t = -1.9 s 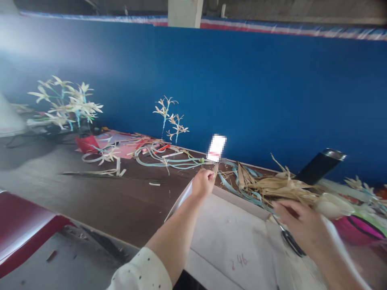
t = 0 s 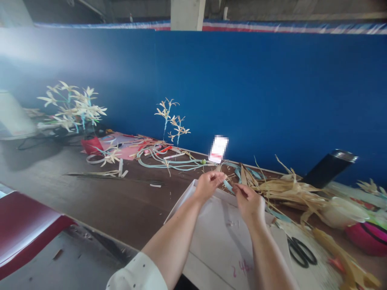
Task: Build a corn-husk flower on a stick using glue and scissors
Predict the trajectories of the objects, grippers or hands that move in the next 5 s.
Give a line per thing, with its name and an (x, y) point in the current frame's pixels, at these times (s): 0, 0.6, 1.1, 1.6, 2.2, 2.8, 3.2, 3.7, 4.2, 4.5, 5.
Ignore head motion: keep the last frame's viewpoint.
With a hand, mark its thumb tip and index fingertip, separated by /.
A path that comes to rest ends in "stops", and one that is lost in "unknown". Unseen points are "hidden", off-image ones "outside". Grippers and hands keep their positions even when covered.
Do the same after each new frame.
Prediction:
left hand: (223, 175)/(222, 176) (225, 173)/(227, 175) (227, 175)/(230, 177) (223, 174)/(226, 179) (229, 178)/(231, 186) (232, 181)/(232, 184) (230, 178)/(229, 182) (228, 177)/(228, 181) (230, 179)/(230, 183) (232, 181)/(230, 184) (229, 181)/(227, 185)
right hand: (234, 186)/(232, 186) (230, 184)/(229, 182) (240, 181)/(238, 178) (243, 184)/(242, 181) (247, 184)/(246, 182) (243, 182)/(244, 180) (237, 183)/(236, 178) (235, 183)/(234, 180) (236, 182)/(236, 183) (234, 183)/(233, 182) (232, 183)/(230, 180)

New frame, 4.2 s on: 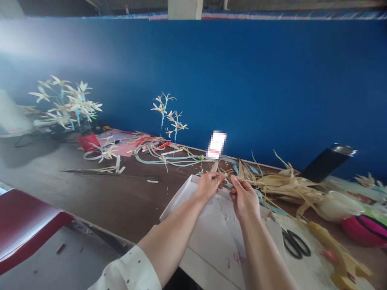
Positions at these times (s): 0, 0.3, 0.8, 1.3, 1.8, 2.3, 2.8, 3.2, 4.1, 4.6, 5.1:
thin corn-husk strip: (228, 176) (228, 177) (225, 177) (226, 178) (225, 179) (229, 179) (231, 182) (210, 166) (239, 177) stops
left hand: (227, 174)/(227, 178) (228, 176)/(226, 179) (226, 176)/(224, 179) (226, 176)/(223, 180) (225, 178)/(223, 180) (228, 176)/(225, 181) (231, 181)/(229, 187) (215, 169)/(215, 168) (231, 184)/(230, 188) (228, 184)/(228, 191) (227, 186)/(228, 187)
right hand: (232, 177)/(233, 178) (230, 178)/(230, 177) (228, 177)/(227, 175) (228, 177)/(228, 178) (228, 177)/(228, 178) (231, 177)/(233, 178) (236, 178)/(238, 181) (245, 177)/(245, 182) (233, 178)/(230, 179) (232, 177)/(232, 176) (231, 178)/(231, 180)

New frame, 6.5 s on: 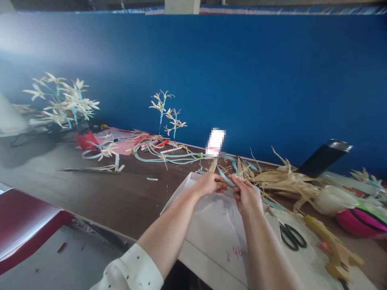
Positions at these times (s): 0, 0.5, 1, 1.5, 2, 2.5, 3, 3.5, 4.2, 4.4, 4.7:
left hand: (229, 185)/(229, 186) (231, 186)/(230, 187) (231, 184)/(229, 187) (229, 181)/(226, 185) (228, 184)/(228, 186) (225, 180)/(226, 183) (226, 181)/(222, 183) (221, 181)/(224, 182) stops
right hand: (232, 175)/(234, 177) (234, 174)/(239, 181) (236, 173)/(239, 181) (230, 177)/(229, 174) (230, 176)/(233, 178) (233, 176)/(233, 178) (231, 181)/(229, 182) stops

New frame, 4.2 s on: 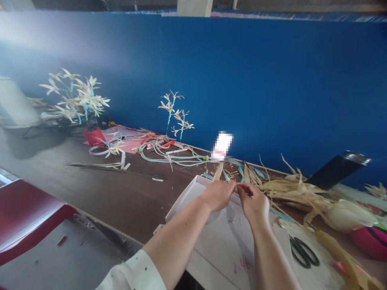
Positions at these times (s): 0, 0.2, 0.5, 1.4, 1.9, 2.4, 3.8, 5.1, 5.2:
left hand: (231, 190)/(232, 190) (232, 188)/(234, 189) (230, 187)/(232, 189) (230, 187)/(231, 188) (231, 185)/(233, 186) (236, 181)/(233, 185) (230, 175)/(230, 173) (234, 185)/(234, 188) (234, 185)/(235, 189)

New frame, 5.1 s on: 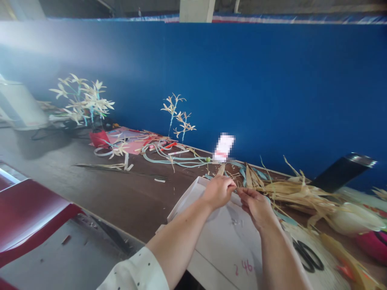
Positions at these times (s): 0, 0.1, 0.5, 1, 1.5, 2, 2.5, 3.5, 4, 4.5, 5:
right hand: (236, 189)/(237, 193) (237, 190)/(240, 194) (238, 189)/(238, 190) (240, 184)/(241, 184) (238, 186)/(238, 184) (238, 187)/(237, 187) (236, 189)/(234, 189) (236, 187)/(238, 187) (235, 189)/(235, 189) (237, 189)/(238, 190) (238, 190)/(240, 190)

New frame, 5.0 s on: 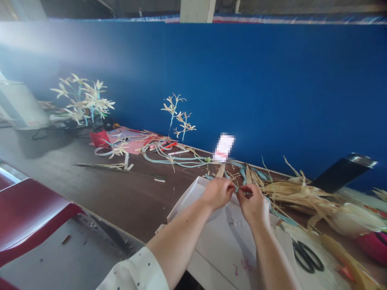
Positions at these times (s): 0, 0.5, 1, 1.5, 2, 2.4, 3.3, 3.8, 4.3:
left hand: (233, 189)/(234, 190) (232, 186)/(231, 188) (233, 186)/(232, 188) (228, 182)/(228, 185) (229, 183)/(229, 185) (231, 184)/(232, 186) (230, 182)/(230, 185) (236, 185)/(238, 175) (236, 188)/(237, 189)

